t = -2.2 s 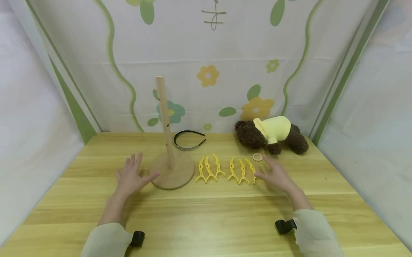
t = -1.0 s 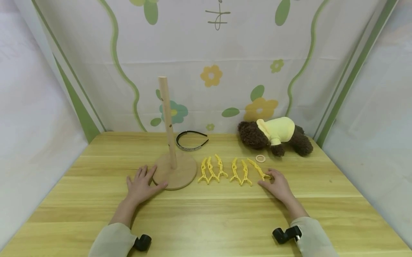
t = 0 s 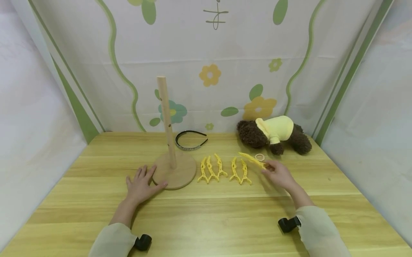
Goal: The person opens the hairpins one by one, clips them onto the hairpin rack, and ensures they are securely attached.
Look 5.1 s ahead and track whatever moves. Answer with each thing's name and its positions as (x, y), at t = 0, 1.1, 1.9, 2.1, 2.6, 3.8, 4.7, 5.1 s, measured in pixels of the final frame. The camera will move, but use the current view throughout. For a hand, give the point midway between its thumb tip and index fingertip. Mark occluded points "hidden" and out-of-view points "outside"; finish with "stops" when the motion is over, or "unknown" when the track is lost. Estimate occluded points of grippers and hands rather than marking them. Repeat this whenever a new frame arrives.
yellow hair clip: (254, 161) (211, 154) (180, 157) (178, 158) (176, 160) stops
right hand: (264, 166) (221, 158) (188, 159) (185, 160) (184, 161) (223, 157) (251, 175) (250, 180)

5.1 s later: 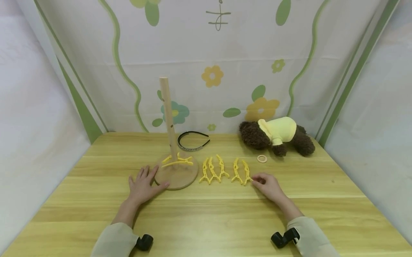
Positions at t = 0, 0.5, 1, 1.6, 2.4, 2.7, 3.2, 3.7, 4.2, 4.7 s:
yellow hair clip: (247, 171) (249, 171) (250, 170) (251, 169) (248, 157) (240, 153) (223, 146) (207, 147) (192, 149) (179, 150)
right hand: (252, 181) (258, 177) (255, 179) (259, 177) (258, 161) (250, 156) (234, 149) (218, 149) (202, 152) (189, 152)

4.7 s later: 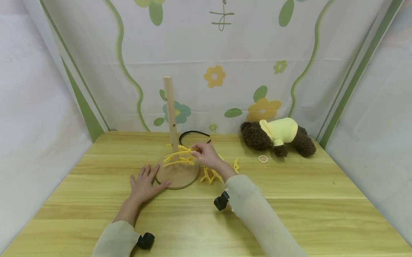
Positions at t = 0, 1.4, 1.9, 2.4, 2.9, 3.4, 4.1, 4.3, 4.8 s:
right hand: (190, 152) (204, 149) (228, 154) (240, 166) (241, 176) (243, 177) (243, 175) stops

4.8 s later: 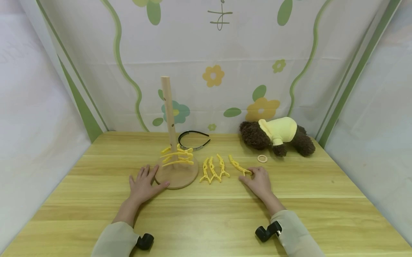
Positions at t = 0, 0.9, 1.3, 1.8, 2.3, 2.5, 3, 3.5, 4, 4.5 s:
yellow hair clip: (238, 166) (241, 166) (242, 161) (230, 147) (210, 142) (203, 144) (184, 145) (175, 144) stops
right hand: (244, 175) (247, 171) (250, 165) (242, 150) (223, 143) (215, 143) (195, 144) (185, 143) (185, 144) (199, 145)

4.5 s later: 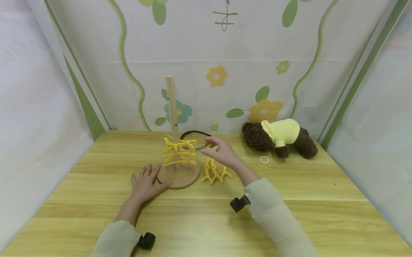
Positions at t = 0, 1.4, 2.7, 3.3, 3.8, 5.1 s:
yellow hair clip: (225, 171) (225, 171) (228, 166) (231, 165) (233, 155) (194, 131)
right hand: (201, 145) (228, 175) (233, 175) (236, 173) (241, 162) (206, 138)

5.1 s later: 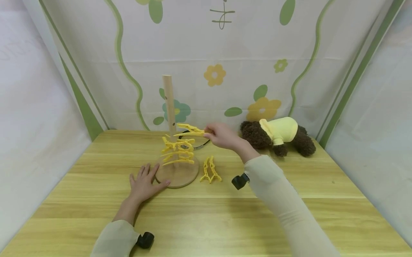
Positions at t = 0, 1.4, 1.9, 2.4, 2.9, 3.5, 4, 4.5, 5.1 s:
yellow hair clip: (192, 130) (175, 132) stops
yellow hair clip: (212, 168) (212, 168) (212, 168) (212, 168) (213, 168) (214, 167) (217, 166) (220, 166) (226, 163)
right hand: (205, 137) (191, 130) (210, 147) (218, 164) (217, 176) (223, 174) (228, 171) (226, 174) (235, 167)

